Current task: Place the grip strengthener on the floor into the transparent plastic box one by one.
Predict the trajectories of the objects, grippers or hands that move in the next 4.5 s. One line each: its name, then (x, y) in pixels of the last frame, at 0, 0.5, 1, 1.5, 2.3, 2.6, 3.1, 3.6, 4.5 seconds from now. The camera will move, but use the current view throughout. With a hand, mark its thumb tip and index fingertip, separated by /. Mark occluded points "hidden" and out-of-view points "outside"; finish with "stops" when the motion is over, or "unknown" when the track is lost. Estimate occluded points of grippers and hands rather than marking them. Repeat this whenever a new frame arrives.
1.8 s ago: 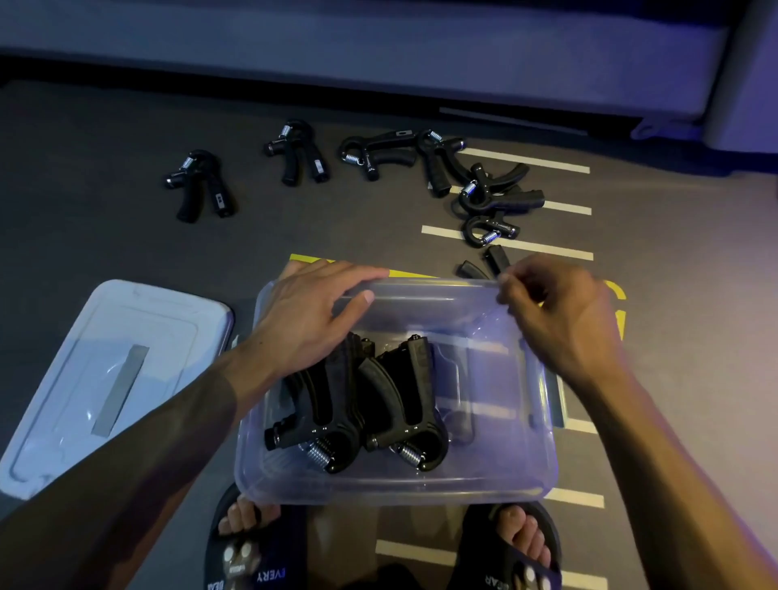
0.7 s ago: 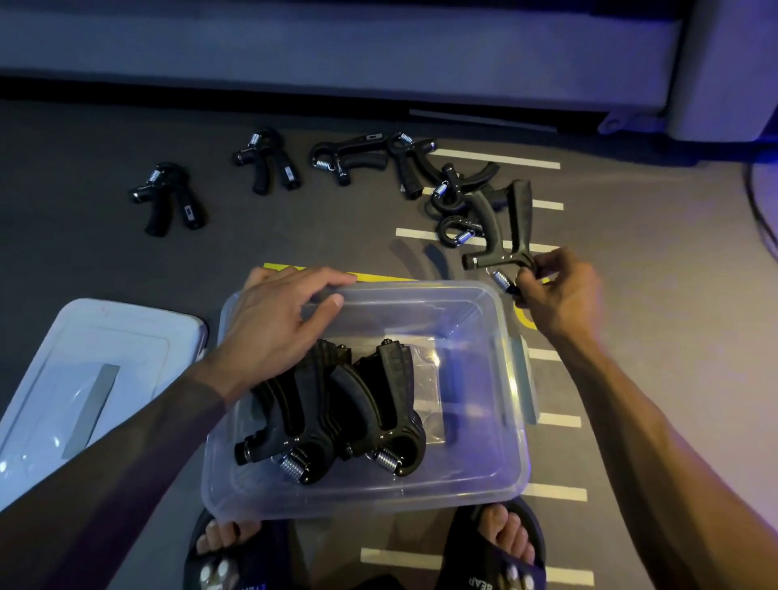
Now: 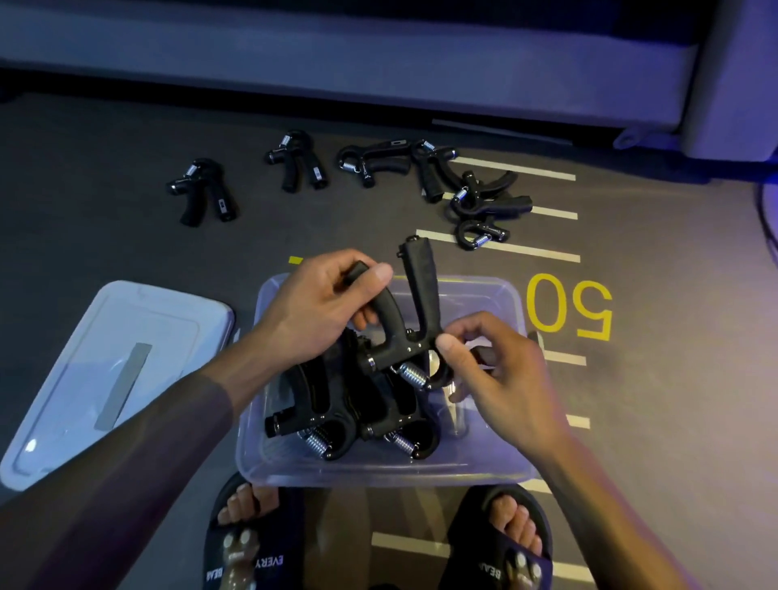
black grip strengthener: (407, 326) (404, 392) (396, 397) (392, 396) (393, 396) (401, 406) stops
black grip strengthener: (485, 197) (485, 197) (485, 197) (485, 197) (485, 197) (485, 197) (485, 197) (480, 190) (427, 262)
left hand: (387, 271)/(384, 289) (359, 279)/(367, 281) (353, 282)/(367, 271) (355, 282)/(367, 269) (356, 283)/(371, 268) (359, 282)/(375, 266) (393, 265)/(392, 269) (401, 250)/(404, 257) (415, 232)/(400, 263)
right hand: (439, 341)/(447, 342) (419, 378)/(435, 389) (400, 381)/(441, 395) (398, 386)/(428, 382) (381, 410)/(426, 392) (435, 340)/(458, 344) (488, 231)/(482, 228) (462, 206)/(475, 202) (432, 299)/(428, 284)

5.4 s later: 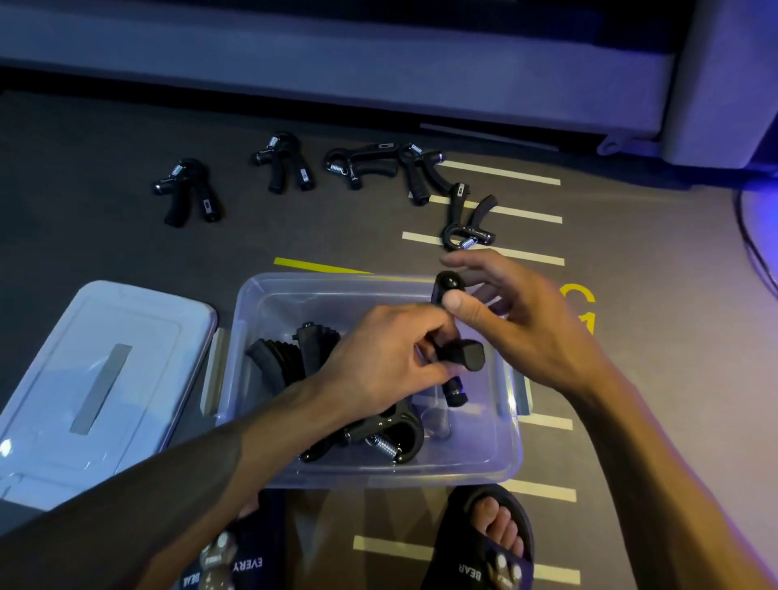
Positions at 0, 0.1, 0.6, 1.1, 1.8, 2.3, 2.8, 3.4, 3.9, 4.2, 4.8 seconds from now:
black grip strengthener: (453, 343) (457, 356) (449, 373) (429, 414) (428, 414) (428, 414) (426, 407) stops
black grip strengthener: (467, 221) (467, 221) (467, 221) (467, 221) (467, 221) (467, 221) (467, 221) (467, 221) (461, 221) (466, 180) (452, 305)
left hand: (463, 370)/(448, 349) (460, 381)/(443, 357) (429, 335)/(427, 334) (357, 292)/(370, 274) (359, 284)/(371, 267) (358, 284)/(370, 267) (360, 284)/(372, 267) (400, 264)/(373, 284) (399, 259)/(379, 281) (391, 247)/(397, 234) (414, 300)/(432, 288)
right hand: (450, 291)/(442, 264) (445, 297)/(438, 284) (449, 351)/(452, 343) (411, 383)/(430, 388) (407, 382)/(422, 387) (413, 391)/(424, 386) (419, 368)/(427, 362) (480, 242)/(476, 231) (470, 244)/(475, 239) (479, 217)/(487, 205) (513, 278)/(508, 263)

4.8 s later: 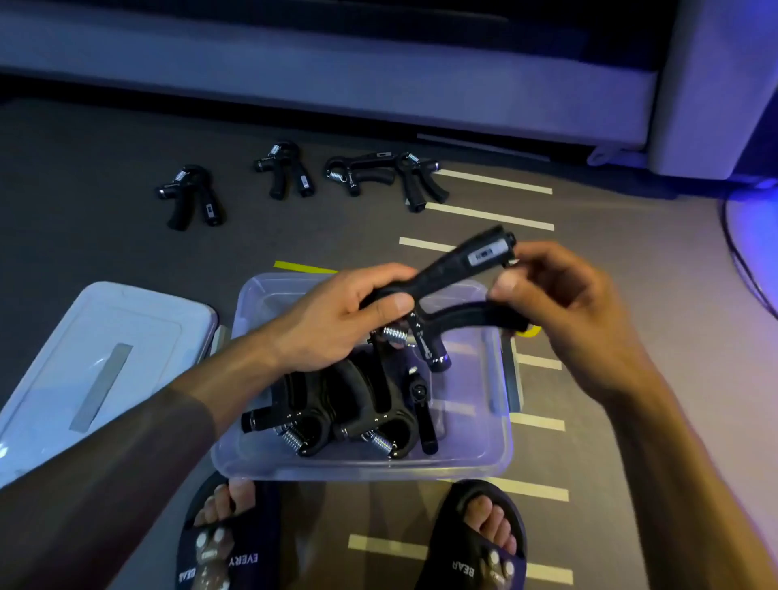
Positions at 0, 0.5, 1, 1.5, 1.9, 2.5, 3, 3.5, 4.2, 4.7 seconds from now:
black grip strengthener: (444, 298) (473, 368) (448, 408) (444, 413) stops
black grip strengthener: (418, 178) (418, 178) (418, 178) (418, 178) (418, 178) (418, 178) (418, 178) (418, 178) (409, 187) (431, 234)
left hand: (409, 297)/(426, 287) (424, 329)/(423, 314) (428, 405)/(420, 377) (424, 407)/(418, 379) (425, 409)/(421, 377) (423, 401)/(423, 377) (400, 352)/(407, 325) (357, 251)/(360, 236) (359, 234)/(370, 226) (407, 279)/(394, 203)
right hand: (501, 274)/(497, 261) (474, 348)/(493, 343) (440, 385)/(456, 391) (442, 403)/(450, 403) (437, 401)/(450, 398) (430, 402)/(449, 400) (467, 337)/(453, 350) (413, 218)/(407, 210) (412, 175)/(410, 178) (467, 170)/(473, 175)

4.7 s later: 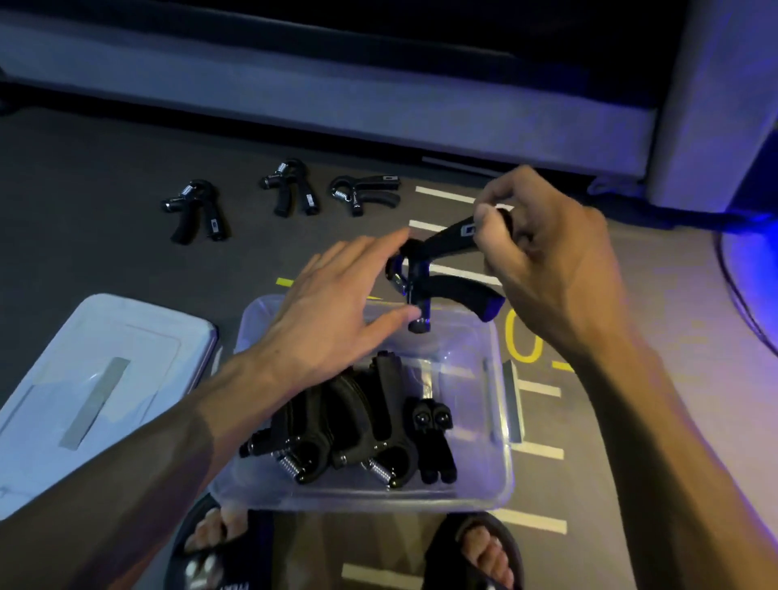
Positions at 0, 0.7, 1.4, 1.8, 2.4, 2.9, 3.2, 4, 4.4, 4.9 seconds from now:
black grip strengthener: (423, 435) (426, 450) (425, 449) (423, 451) (425, 450) (434, 435) stops
black grip strengthener: (440, 268) (466, 425) (459, 435) (459, 441) (460, 439) (468, 440) stops
black grip strengthener: (197, 208) (197, 208) (197, 208) (197, 208) (197, 208) (197, 208) (197, 208) (197, 208) (206, 217) (286, 202)
left hand: (413, 308)/(403, 233) (433, 448)/(428, 406) (441, 437)/(432, 406) (443, 439)/(440, 406) (449, 440)/(443, 403) (445, 406)/(439, 379) (375, 346)/(374, 327) (239, 244)/(232, 227) (242, 235)/(242, 228) (235, 171)/(243, 160)
right hand: (479, 209)/(484, 212) (450, 369)/(456, 356) (470, 421)/(462, 398) (466, 421)/(456, 387) (472, 430)/(461, 402) (477, 399)/(452, 382) (416, 314)/(389, 299) (338, 254)/(317, 247) (336, 255)/(317, 247) (299, 248)/(301, 208)

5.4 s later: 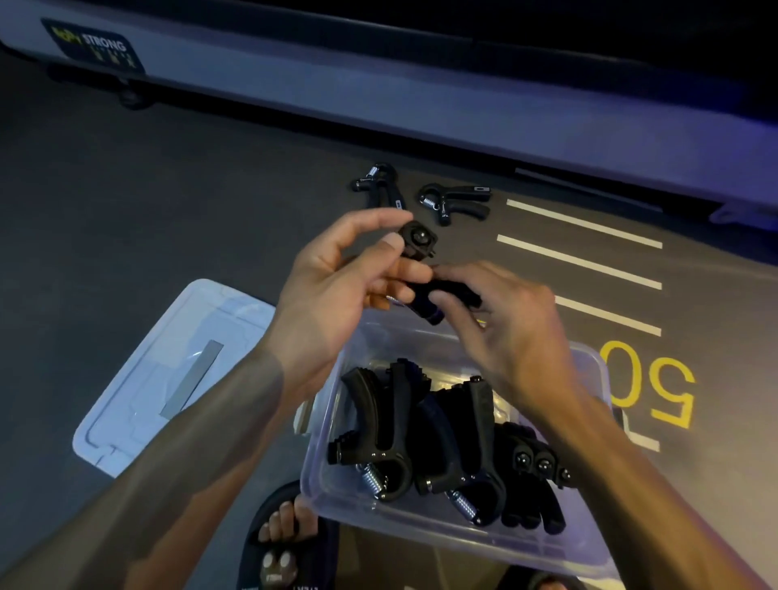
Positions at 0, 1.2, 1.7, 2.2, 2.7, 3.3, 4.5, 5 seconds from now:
black grip strengthener: (425, 274) (394, 347) (394, 350) (392, 349) (403, 349) (412, 348) (448, 307) (410, 318)
left hand: (393, 242)/(409, 223) (391, 333)/(370, 317) (381, 332)/(370, 318) (370, 329)/(369, 313) (384, 331)/(380, 311) (410, 338)/(397, 318) (434, 330)/(437, 306) (408, 332)/(400, 310)
right hand: (438, 294)/(435, 277) (428, 339)/(418, 340) (440, 331)/(415, 337) (440, 336)/(413, 338) (447, 334)/(422, 337) (449, 335)/(427, 334) (457, 287)/(438, 235) (427, 316)/(437, 304)

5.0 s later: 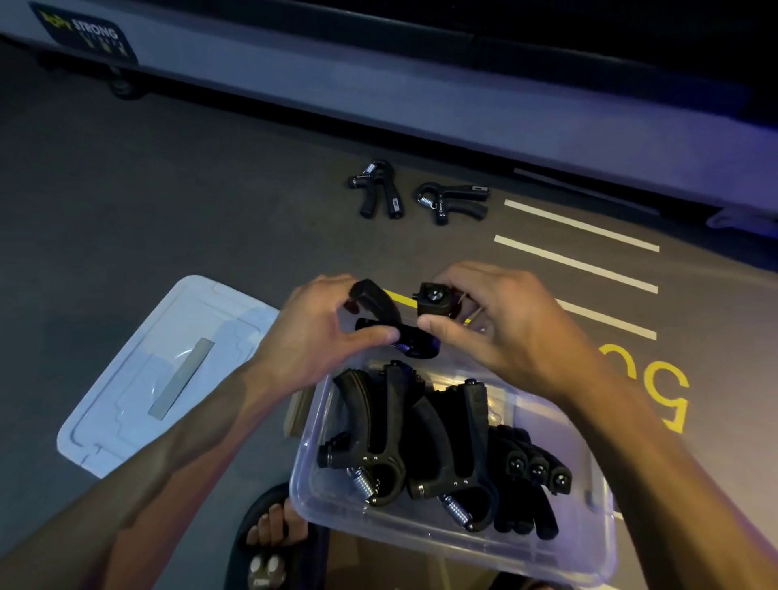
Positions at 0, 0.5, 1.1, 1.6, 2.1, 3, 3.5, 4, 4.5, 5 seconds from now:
black grip strengthener: (405, 319) (395, 345) (393, 351) (393, 355) (392, 353) (392, 355) (392, 355) (392, 355) hidden hidden
black grip strengthener: (377, 187) (377, 187) (377, 187) (377, 187) (377, 187) (377, 187) (381, 204) (466, 251) (472, 343) (477, 368)
left hand: (402, 333)/(394, 311) (372, 355)/(367, 331) (374, 337)/(367, 329) (379, 321)/(371, 331) (378, 323)/(385, 325) (378, 227)/(380, 208) (374, 226)/(377, 225) (433, 235)/(443, 243) (447, 329)/(459, 308) (455, 352)/(444, 348)
right hand: (421, 317)/(431, 306) (410, 356)/(411, 339) (423, 348)/(416, 340) (413, 348)/(412, 344) (413, 345)/(412, 348) (447, 262)/(441, 271) (446, 266)/(440, 274) (492, 252)/(501, 189) (497, 345)/(501, 324) (496, 383)/(503, 366)

